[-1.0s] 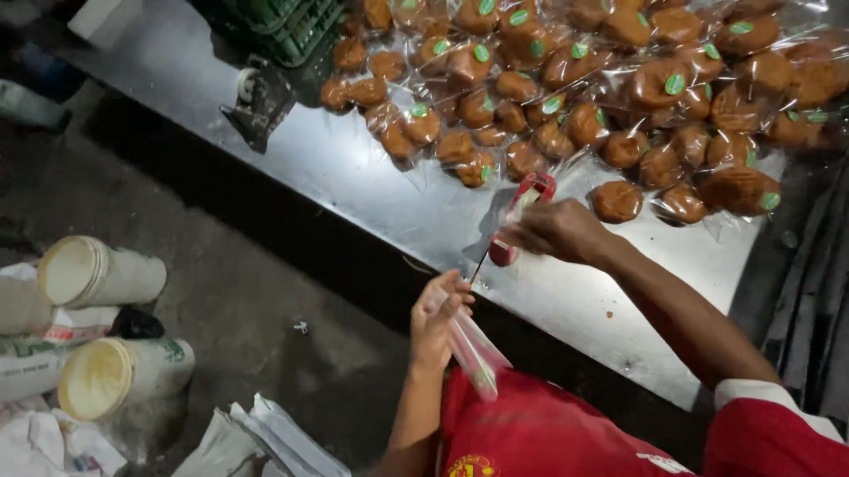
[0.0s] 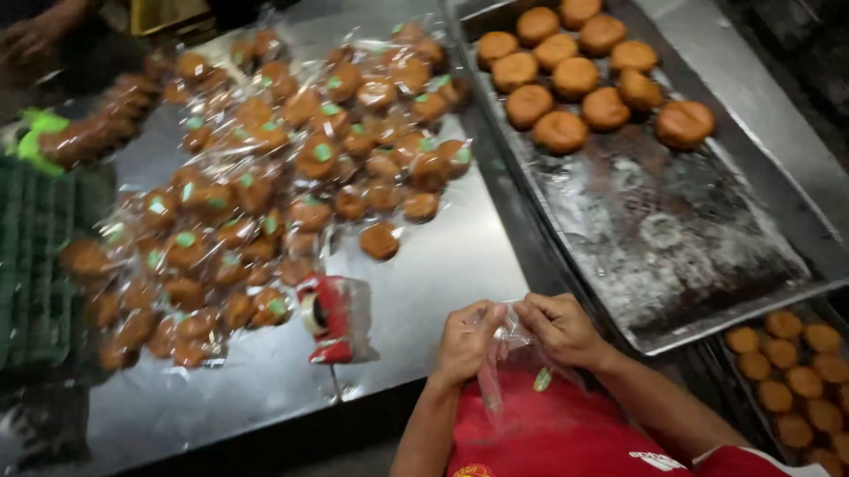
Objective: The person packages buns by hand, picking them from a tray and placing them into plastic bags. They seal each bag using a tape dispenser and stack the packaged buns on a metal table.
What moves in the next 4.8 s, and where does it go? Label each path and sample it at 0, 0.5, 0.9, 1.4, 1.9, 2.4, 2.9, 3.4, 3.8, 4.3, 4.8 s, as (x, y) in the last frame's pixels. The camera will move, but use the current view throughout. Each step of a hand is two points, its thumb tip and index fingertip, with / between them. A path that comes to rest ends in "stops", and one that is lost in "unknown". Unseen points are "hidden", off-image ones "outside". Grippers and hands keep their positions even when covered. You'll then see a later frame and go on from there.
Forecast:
bunch of clear plastic bags: (517, 360) (568, 313) (487, 357) (403, 443) outside (334, 468) (433, 383) (562, 325) (467, 296) (426, 347) (382, 441)
round golden bun: (683, 123) (677, 123) (600, 167) (371, 424) outside hidden hidden hidden hidden hidden hidden
round golden bun: (639, 89) (639, 89) (639, 89) (639, 89) (639, 89) (639, 89) (639, 89) (639, 89) (639, 89) (608, 160) (382, 375)
round golden bun: (576, 77) (576, 77) (576, 77) (576, 77) (576, 77) (576, 77) (576, 77) (576, 77) (586, 92) (600, 121) (600, 121)
round golden bun: (605, 109) (605, 109) (605, 109) (605, 109) (605, 109) (605, 109) (605, 109) (605, 109) (605, 109) (643, 164) (535, 216)
clear plastic bag with green sticker: hidden hidden hidden (411, 423) (371, 455) hidden hidden hidden hidden hidden hidden
left hand: (503, 313)/(509, 322) (539, 299)/(530, 299) (497, 329)/(489, 320) (413, 425)/(405, 409) (317, 442)/(299, 436) (294, 435)/(306, 417) (415, 339)/(412, 340) (517, 308)/(508, 313) (476, 315)/(465, 314) (437, 339)/(428, 336) (394, 418)/(383, 407)
right hand: (519, 308)/(525, 328) (650, 123)/(662, 93) (617, 183)/(619, 147) (444, 385)/(413, 372) (340, 442)/(352, 438) (287, 374)/(281, 361) (448, 350)/(446, 340) (557, 269)/(553, 278) (569, 87)/(606, 59) (612, 163)/(619, 134) (428, 370)/(403, 335)

